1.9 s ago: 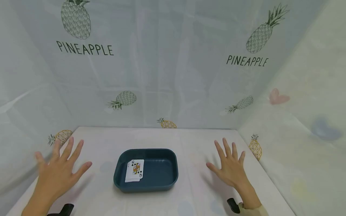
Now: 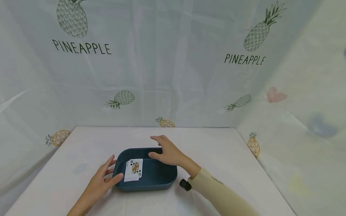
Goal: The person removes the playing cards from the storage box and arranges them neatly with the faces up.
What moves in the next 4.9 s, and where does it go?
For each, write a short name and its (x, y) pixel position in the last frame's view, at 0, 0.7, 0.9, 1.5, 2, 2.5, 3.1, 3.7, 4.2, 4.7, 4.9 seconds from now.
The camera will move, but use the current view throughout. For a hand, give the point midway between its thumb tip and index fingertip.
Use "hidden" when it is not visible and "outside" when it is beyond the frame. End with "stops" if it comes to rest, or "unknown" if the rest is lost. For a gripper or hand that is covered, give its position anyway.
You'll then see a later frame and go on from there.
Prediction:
left hand: (117, 165) (119, 171) stops
right hand: (149, 147) (138, 160) (136, 161) (135, 167) (136, 169) (137, 171) (137, 172) (135, 173) (136, 172) (138, 170) (139, 170)

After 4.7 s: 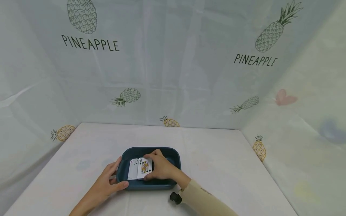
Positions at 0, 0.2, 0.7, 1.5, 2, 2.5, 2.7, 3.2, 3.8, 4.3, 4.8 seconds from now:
queen of clubs playing card: (145, 167) (146, 167) (160, 156) (190, 152) (193, 156) stops
right hand: (143, 170) (144, 169) (159, 158) (191, 154) (194, 158) stops

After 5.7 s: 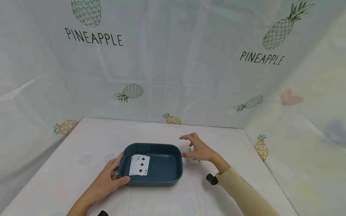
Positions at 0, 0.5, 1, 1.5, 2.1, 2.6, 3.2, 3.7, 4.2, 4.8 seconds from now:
right hand: (181, 149) (155, 155) (145, 159) (142, 165) stops

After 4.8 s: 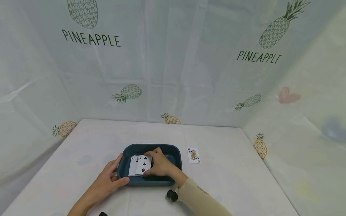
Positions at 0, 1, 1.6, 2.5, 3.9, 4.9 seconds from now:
three of clubs playing card: (144, 164) (160, 154) (183, 151) (203, 154) stops
right hand: (143, 167) (160, 157) (184, 153) (206, 157) stops

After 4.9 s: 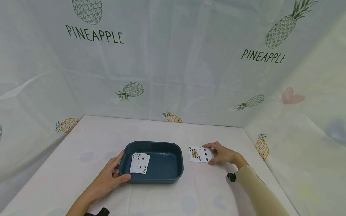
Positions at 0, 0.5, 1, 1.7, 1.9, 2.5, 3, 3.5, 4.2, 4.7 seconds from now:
right hand: (209, 157) (208, 157) (208, 154) (185, 144) (173, 144) (148, 155) (143, 161) (142, 165) stops

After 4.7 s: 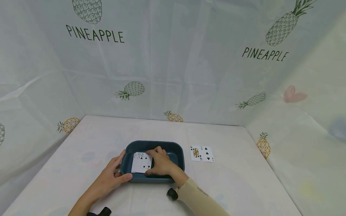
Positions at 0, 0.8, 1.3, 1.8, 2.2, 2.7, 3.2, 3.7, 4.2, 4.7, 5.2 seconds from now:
two of spades playing card: (145, 163) (147, 162) (147, 162) (149, 163) (151, 161) (158, 155) (184, 148) (206, 147) (217, 152) (218, 153) (219, 154)
right hand: (144, 165) (146, 164) (147, 166) (149, 165) (151, 164) (159, 157) (186, 150) (209, 149) (220, 154) (222, 156) (222, 157)

